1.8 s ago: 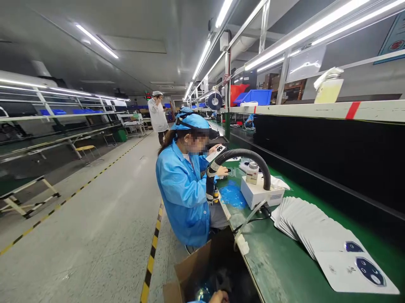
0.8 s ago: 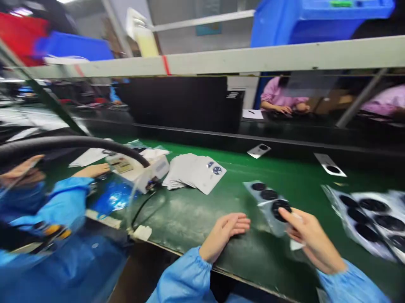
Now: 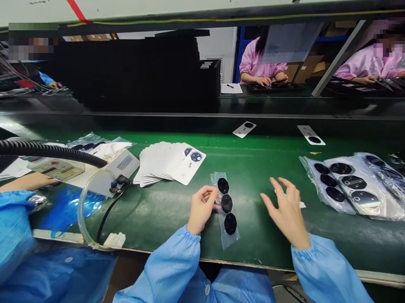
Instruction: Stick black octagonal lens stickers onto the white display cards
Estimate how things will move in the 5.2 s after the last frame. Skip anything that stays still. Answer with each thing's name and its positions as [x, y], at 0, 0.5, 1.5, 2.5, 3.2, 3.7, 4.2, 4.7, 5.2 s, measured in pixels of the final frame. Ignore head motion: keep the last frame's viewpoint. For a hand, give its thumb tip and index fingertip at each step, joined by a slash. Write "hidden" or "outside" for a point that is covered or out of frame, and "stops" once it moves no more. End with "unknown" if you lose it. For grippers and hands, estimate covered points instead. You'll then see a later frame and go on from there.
clear sheet of black lens stickers: [227, 206] [235, 205] [234, 209] [233, 206] [198, 215] [219, 197] [226, 199] [233, 200] [226, 197]
left hand: [221, 190]/[220, 193] [220, 192]/[221, 197] [234, 178]/[236, 182] [240, 172]/[238, 179] [225, 187]/[224, 190] [236, 213]/[239, 217] [214, 197]/[214, 201] [218, 198]/[221, 197] [228, 209]/[228, 196]
right hand: [262, 196]/[265, 184] [250, 183]/[237, 190] [239, 183]/[233, 183] [245, 173]/[241, 179] [225, 196]/[225, 200] [250, 220]/[247, 226] [253, 223]/[251, 231] [260, 218]/[262, 221] [228, 228]/[237, 194]

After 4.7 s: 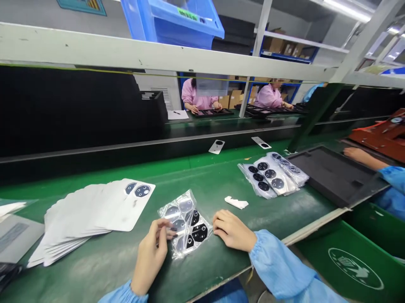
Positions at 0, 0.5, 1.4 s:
left hand: [168, 230]/[171, 227] [182, 237]/[180, 223] [185, 244]/[186, 233]
right hand: [214, 231]/[216, 233] [186, 259]/[189, 216] [195, 250]/[197, 206]

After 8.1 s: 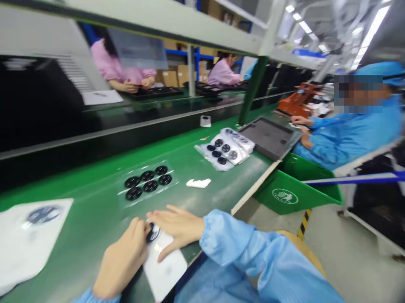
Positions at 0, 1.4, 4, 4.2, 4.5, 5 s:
white display card: [162, 261] [169, 244] hidden outside hidden hidden
small white wiping cloth: [199, 183] [190, 183] hidden hidden hidden [79, 207]
left hand: [146, 235]/[148, 236] outside unknown
right hand: [156, 264]/[148, 215] [188, 185]/[188, 184] unknown

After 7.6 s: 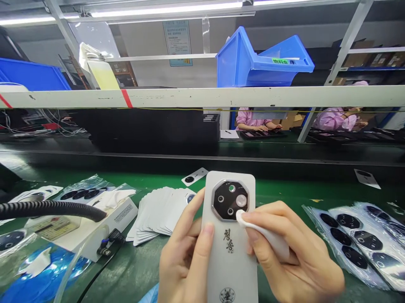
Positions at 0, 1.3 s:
white display card: [230, 242] [231, 252]
small white wiping cloth: [258, 230] [278, 241]
right hand: [252, 232]/[244, 221] [280, 235]/[266, 237]

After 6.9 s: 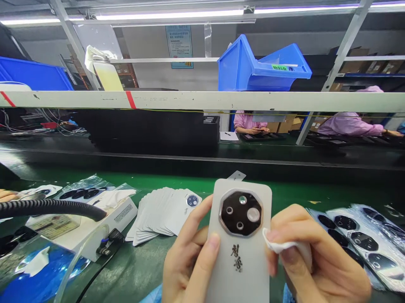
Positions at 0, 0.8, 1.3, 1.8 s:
small white wiping cloth: [285, 247] [262, 216] stops
right hand: [282, 233]/[273, 238] [255, 228]/[257, 209] stops

